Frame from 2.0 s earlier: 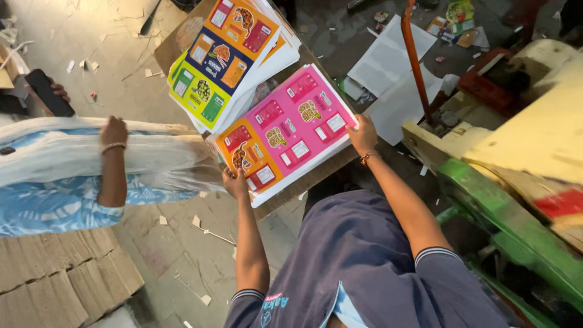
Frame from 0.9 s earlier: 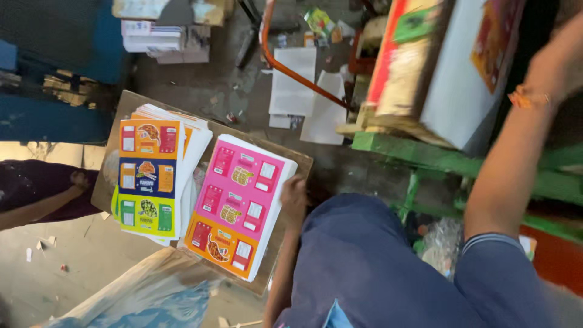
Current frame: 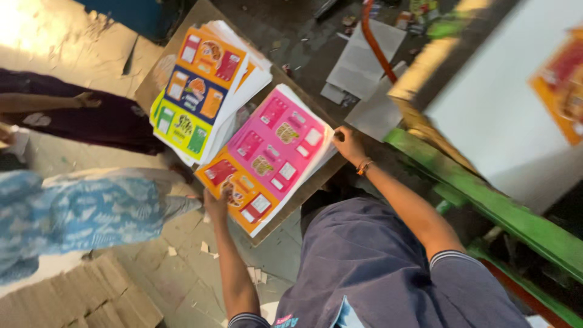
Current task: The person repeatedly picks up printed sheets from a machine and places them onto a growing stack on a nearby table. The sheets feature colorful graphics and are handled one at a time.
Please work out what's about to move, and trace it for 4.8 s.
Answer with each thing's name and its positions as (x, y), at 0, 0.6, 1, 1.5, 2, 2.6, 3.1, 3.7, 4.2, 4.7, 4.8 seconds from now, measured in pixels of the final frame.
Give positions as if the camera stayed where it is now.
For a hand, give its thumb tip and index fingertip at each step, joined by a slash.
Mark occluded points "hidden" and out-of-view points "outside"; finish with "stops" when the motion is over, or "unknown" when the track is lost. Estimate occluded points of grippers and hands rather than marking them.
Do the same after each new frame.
pink and orange printed sheet: (563, 82) (563, 82) (563, 82) (563, 82) (346, 110) (264, 159) (266, 158) (270, 160) (270, 160) hidden hidden
pink and orange printed sheet: hidden hidden hidden hidden (550, 34) hidden hidden hidden (477, 78) (288, 154) (272, 157)
left hand: (226, 184)/(214, 179) (224, 177)/(198, 179) (299, 178)/(288, 169) (398, 169)/(397, 154) (288, 156)/(272, 147) (231, 190)/(203, 184) (231, 184)/(208, 185) (324, 179)/(320, 170) (391, 143)/(385, 123) (249, 200)/(235, 196) (241, 200)/(225, 196)
right hand: (329, 135)/(332, 129) (328, 139)/(334, 133) (359, 173)/(366, 152) outside (423, 171)/(414, 170) (339, 143)/(344, 143) (332, 156)/(336, 135) (416, 208)/(421, 183) (448, 141)/(452, 124) (367, 133)/(368, 132) (341, 131)/(346, 127)

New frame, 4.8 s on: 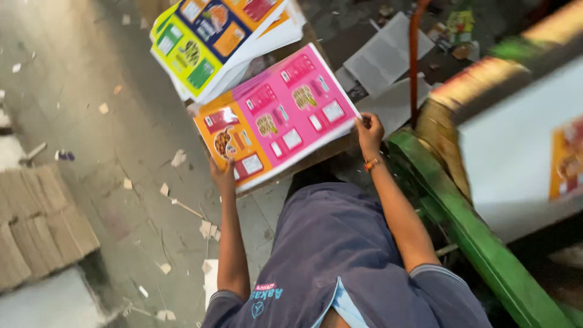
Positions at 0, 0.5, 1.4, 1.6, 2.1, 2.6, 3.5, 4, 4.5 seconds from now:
pink and orange printed sheet: (569, 159) (569, 159) (569, 159) (569, 159) (440, 100) (278, 108) (278, 116) stops
pink and orange printed sheet: hidden hidden hidden hidden (558, 113) (558, 113) (558, 113) (558, 113) (430, 107)
left hand: (233, 152)/(217, 144) (227, 145)/(207, 136) (245, 184)/(223, 165) (245, 184)/(222, 165) (354, 126)/(346, 119) (220, 139)/(209, 137) (247, 155)/(213, 143) (273, 173)/(262, 142) (336, 126)/(333, 125)
right hand: (355, 114)/(361, 112) (329, 122)/(347, 104) (360, 166)/(378, 141) (568, 185)/(579, 179) (400, 162)/(400, 153) (358, 123)/(367, 118) (338, 125)/(353, 116) (543, 169)/(546, 164) (407, 169)/(404, 160)

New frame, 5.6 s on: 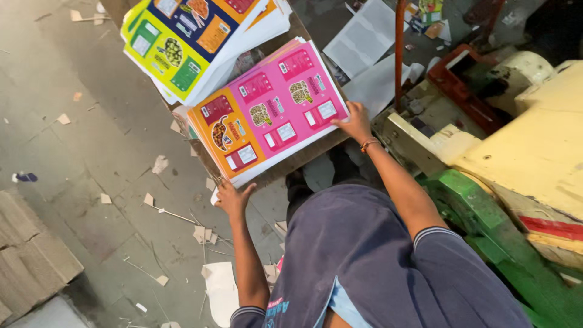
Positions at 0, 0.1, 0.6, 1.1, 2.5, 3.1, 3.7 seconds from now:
pink and orange printed sheet: hidden hidden hidden (453, 88) (264, 121) (272, 122) (272, 122)
pink and orange printed sheet: hidden hidden hidden outside outside outside (342, 91)
left hand: (258, 180)/(219, 174) (255, 187)/(223, 178) (242, 184)/(212, 171) (364, 120)/(360, 110) (224, 145)/(189, 149) (375, 139)/(374, 131) (269, 133)/(258, 125)
right hand: (322, 119)/(341, 94) (319, 129)/(338, 95) (426, 126)/(439, 113) (414, 125)/(409, 113) (329, 126)/(341, 111) outside (404, 143)/(391, 143)

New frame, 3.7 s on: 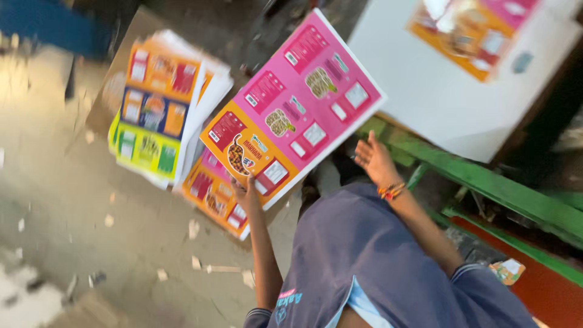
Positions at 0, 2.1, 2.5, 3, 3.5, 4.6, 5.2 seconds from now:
pink and orange printed sheet: (291, 114) (230, 172) (230, 172) hidden hidden hidden hidden
pink and orange printed sheet: (474, 23) (461, 72) (323, 112) (242, 160) (244, 164) (249, 162) hidden
pink and orange printed sheet: hidden hidden (475, 57) hidden hidden (394, 69) (258, 164)
left hand: (251, 175)/(240, 171) (298, 177)/(285, 165) (266, 176)/(258, 170) (219, 217)/(208, 214) (249, 222)/(214, 227) (346, 119)/(335, 110) (217, 217)/(200, 212)
right hand: (374, 131)/(366, 134) (418, 80)/(435, 70) (384, 143)/(375, 146) (299, 123)/(305, 115) (310, 144)/(315, 124) (386, 98)/(401, 105) (318, 134)/(314, 130)

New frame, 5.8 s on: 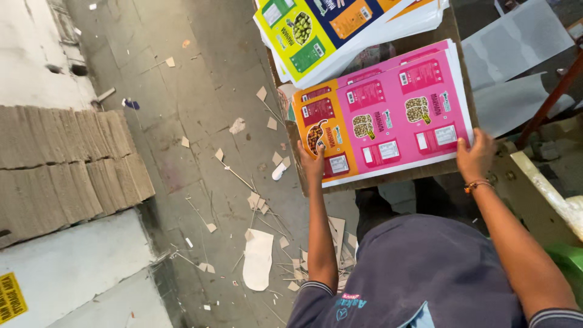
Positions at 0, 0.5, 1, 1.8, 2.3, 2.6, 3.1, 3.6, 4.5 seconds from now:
pink and orange printed sheet: hidden hidden outside (375, 122) (380, 118) (375, 119) (375, 119) (375, 119) hidden
pink and orange printed sheet: hidden hidden hidden hidden hidden hidden outside outside (387, 119)
left hand: (323, 139)/(292, 132) (428, 105)/(416, 85) (534, 193)/(523, 159) (309, 129)/(288, 117) (326, 129)/(293, 121) (433, 162)/(437, 136) (414, 152)/(432, 136) (492, 152)/(481, 136) (323, 163)/(288, 156)
right hand: (452, 133)/(475, 120) (467, 211)/(470, 185) outside (466, 121)/(474, 117) (464, 127)/(490, 117) (472, 180)/(484, 170) outside outside/(561, 193) (449, 138)/(466, 128)

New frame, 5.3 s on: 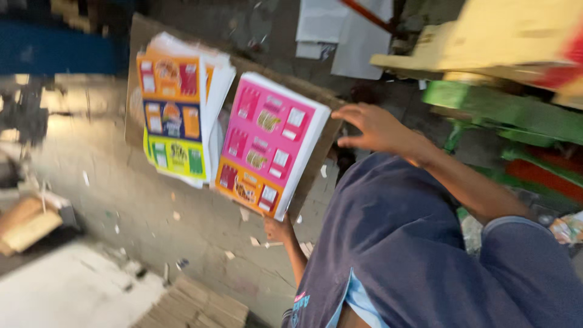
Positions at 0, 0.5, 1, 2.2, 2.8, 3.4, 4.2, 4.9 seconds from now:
pink and orange printed sheet: hidden hidden (292, 113) (271, 147) (266, 145) hidden hidden hidden
pink and orange printed sheet: hidden hidden outside hidden outside (286, 143) (271, 150) (266, 147)
left hand: (288, 207)/(256, 208) (366, 89)/(345, 71) (259, 172)/(244, 169) (263, 91)/(241, 84) (294, 98)/(284, 88) (252, 177)/(236, 182) (297, 198)/(262, 206) (283, 192)/(260, 190)

